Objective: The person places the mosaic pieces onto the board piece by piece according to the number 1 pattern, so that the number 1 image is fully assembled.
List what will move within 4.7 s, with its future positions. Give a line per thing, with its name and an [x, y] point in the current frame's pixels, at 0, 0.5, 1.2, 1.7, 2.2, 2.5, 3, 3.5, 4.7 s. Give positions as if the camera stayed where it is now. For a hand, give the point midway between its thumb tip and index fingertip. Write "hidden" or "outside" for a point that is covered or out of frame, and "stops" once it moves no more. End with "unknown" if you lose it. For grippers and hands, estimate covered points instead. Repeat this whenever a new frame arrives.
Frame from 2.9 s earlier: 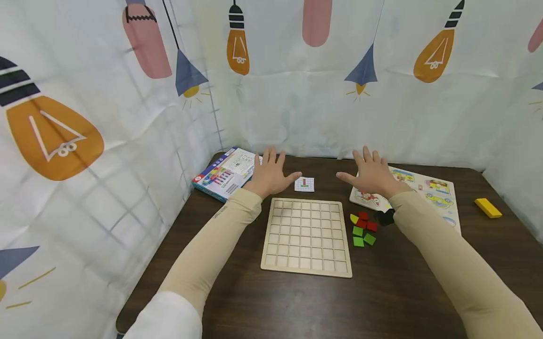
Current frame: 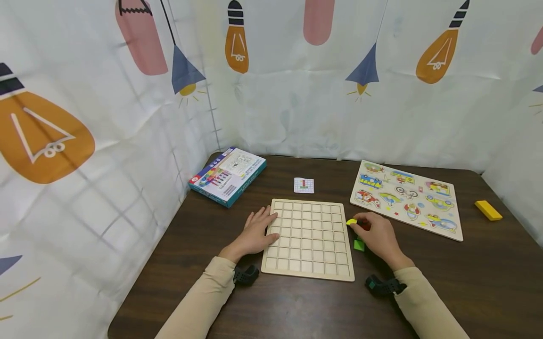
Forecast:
yellow triangular mosaic tile: [351, 222] [342, 215] [304, 211] [300, 211] stops
left hand: [270, 226] [271, 227] [271, 224] [271, 215] stops
right hand: [346, 224] [335, 217] [297, 213] [291, 214] [290, 214] [289, 215] [290, 216] [316, 214] [360, 217]

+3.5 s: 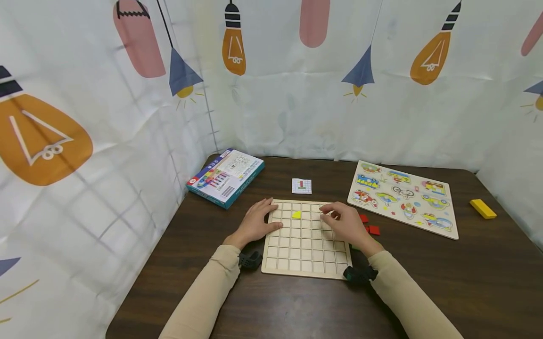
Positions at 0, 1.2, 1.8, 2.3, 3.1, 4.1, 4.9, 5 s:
red square mosaic tile: [363, 218] [363, 218] [363, 218] [362, 217] [353, 213] [327, 215] [307, 212] [308, 214]
right hand: [313, 214] [358, 216] [358, 221] [358, 220] [348, 214] [319, 217] [299, 215] [300, 216]

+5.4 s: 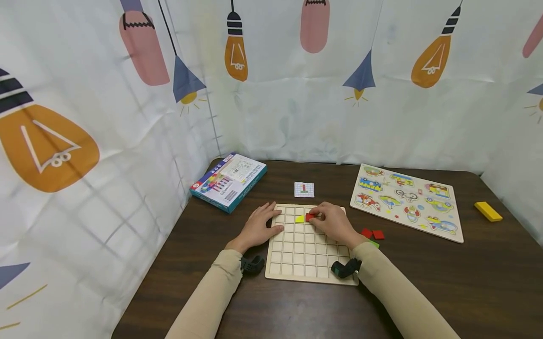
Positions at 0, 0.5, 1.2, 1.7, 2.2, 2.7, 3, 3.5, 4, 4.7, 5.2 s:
red square mosaic tile: [378, 234] [378, 234] [378, 234] [378, 234] [378, 235] [378, 235] [378, 236] [377, 237] [368, 232] [329, 228] [317, 226]
right hand: [301, 219] [300, 221] [321, 219] [372, 230] [374, 237] [375, 239] [374, 240] [373, 241] [364, 236] [321, 231] [309, 228]

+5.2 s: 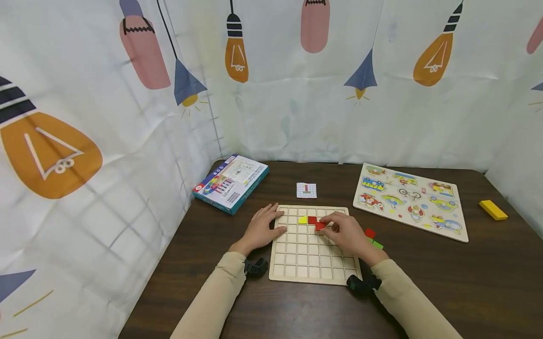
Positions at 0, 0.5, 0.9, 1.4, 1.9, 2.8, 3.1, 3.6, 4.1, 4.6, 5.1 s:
right hand: [312, 229] [306, 230] [305, 231] [304, 231] [306, 233] [342, 219] [366, 220] [367, 229] [368, 233] [369, 234] [367, 230]

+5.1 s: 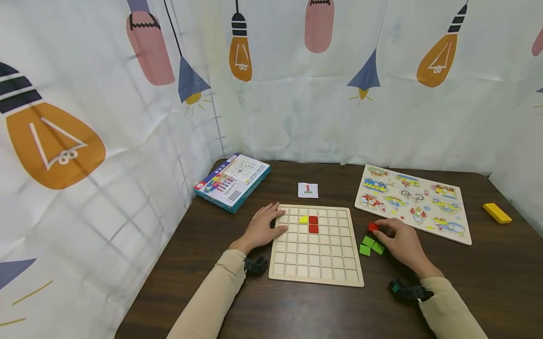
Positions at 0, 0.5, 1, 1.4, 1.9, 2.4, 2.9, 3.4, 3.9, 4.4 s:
red square mosaic tile: [373, 227] [359, 228] [349, 229] [335, 231] [326, 235] [318, 237] [315, 238] stops
right hand: [369, 230] [354, 231] [343, 232] [329, 234] [318, 238] [311, 240] [307, 239] [307, 240] [306, 240] [311, 237]

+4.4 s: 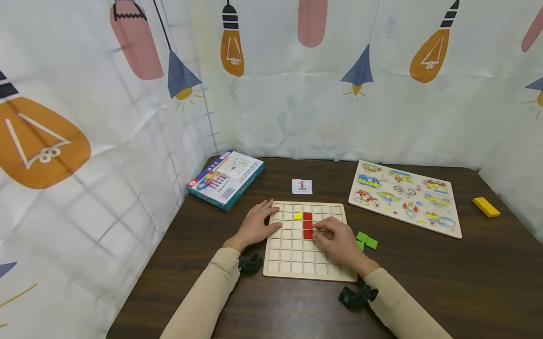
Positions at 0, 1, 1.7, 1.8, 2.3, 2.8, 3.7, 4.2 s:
green square mosaic tile: [362, 237] [362, 237] [362, 236] [362, 236] [359, 232] [357, 228] [333, 227] [318, 233]
right hand: [305, 234] [353, 228] [356, 238] [356, 238] [356, 234] [351, 231] [326, 231] [311, 238]

